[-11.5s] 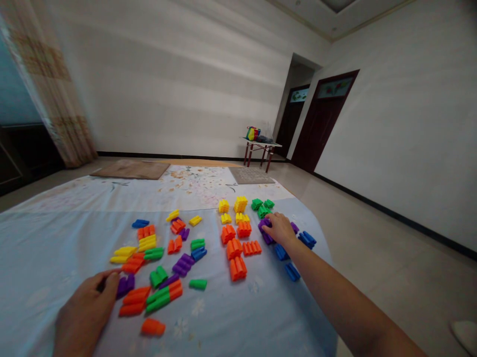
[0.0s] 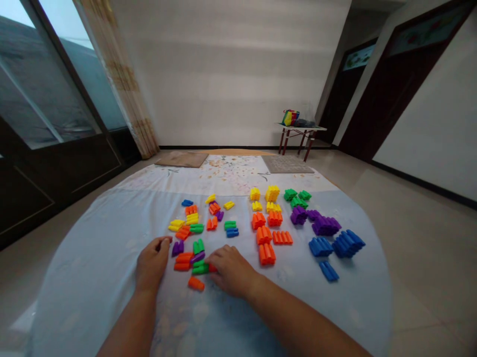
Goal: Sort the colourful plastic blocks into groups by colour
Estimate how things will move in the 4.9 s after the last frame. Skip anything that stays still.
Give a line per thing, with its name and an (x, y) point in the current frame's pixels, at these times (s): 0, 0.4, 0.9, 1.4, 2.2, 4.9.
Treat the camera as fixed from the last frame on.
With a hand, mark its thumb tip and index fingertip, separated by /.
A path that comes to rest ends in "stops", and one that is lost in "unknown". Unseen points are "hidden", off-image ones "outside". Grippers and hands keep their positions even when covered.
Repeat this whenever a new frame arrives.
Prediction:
long green block: (200, 268) (217, 256) (222, 247) (217, 250) (215, 255) (305, 192)
orange two-ridge block: (212, 267) (226, 263) (231, 255) (228, 257) (226, 275) hidden
left hand: (168, 240)/(171, 240) (173, 236)/(175, 234) (215, 259)/(216, 240) (212, 253)/(210, 241) (176, 229)/(176, 226) unknown
right hand: (211, 276)/(204, 264) (224, 272)/(221, 253) (225, 264)/(226, 244) (223, 270)/(223, 247) (227, 270)/(223, 258) (308, 195)/(310, 190)

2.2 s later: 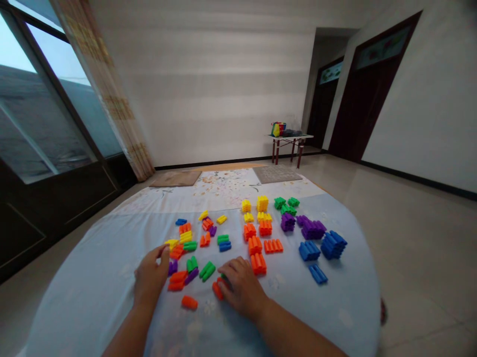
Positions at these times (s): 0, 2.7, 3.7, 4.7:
long green block: (207, 271) (293, 199) hidden hidden
right hand: (220, 284)/(216, 273) (295, 202)/(298, 196) (265, 201)/(264, 202) (215, 250)/(211, 239)

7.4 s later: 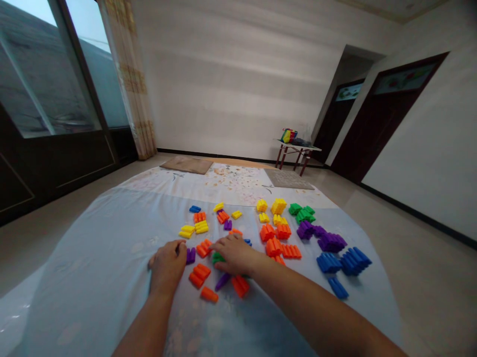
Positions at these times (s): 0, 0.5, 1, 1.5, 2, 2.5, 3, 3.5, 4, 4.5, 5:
green two-ridge block: (220, 241) (236, 247) stops
orange three-ridge block: (204, 248) (200, 254) (200, 254) (200, 254) (200, 254) (200, 254) (200, 256) (255, 241) (288, 224) stops
orange three-ridge block: (200, 275) (199, 275) (235, 283) (240, 286) (278, 261) stops
thin purple block: (223, 281) (223, 281) (223, 281) (223, 281) (223, 281) (223, 281) (223, 281) (223, 281) (223, 281) (223, 281) (225, 294)
right hand: (214, 267)/(210, 251) (192, 286)/(199, 268) (224, 302)/(232, 277) (244, 293)/(241, 278) (282, 260)/(283, 255) (272, 260)/(268, 253) (204, 263)/(198, 247) (256, 253)/(259, 236) (287, 224)/(291, 218) (281, 221)/(284, 216) (210, 309)/(212, 287)

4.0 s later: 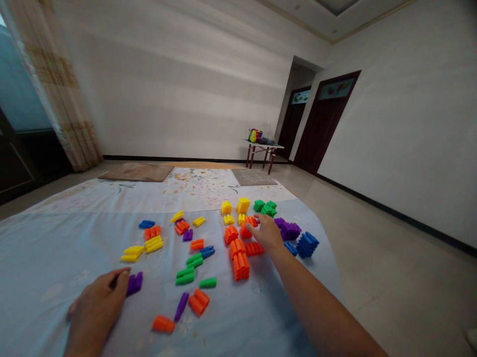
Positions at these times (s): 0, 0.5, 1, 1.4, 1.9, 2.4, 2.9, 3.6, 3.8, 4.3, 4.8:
orange two-ridge block: (199, 302) (199, 302) (201, 300) (203, 298) (195, 308) (257, 242) (255, 245) stops
thin purple block: (181, 306) (181, 306) (180, 321) (193, 290) stops
small orange block: (163, 324) (163, 324) (166, 326) (173, 315) stops
orange two-ridge block: (197, 245) (197, 245) (197, 245) (197, 245) (197, 245) (197, 245) (197, 245) (192, 243) (191, 243) (176, 280) (184, 272)
right hand: (249, 224)/(254, 217) (242, 223)/(246, 217) (158, 347)/(162, 319) (193, 303)/(190, 285) (188, 326)/(187, 305) (253, 244)/(253, 236) (252, 244)/(250, 239) (196, 258)/(193, 256) (195, 253)/(188, 251) (187, 280)/(182, 272) (189, 282)/(181, 258)

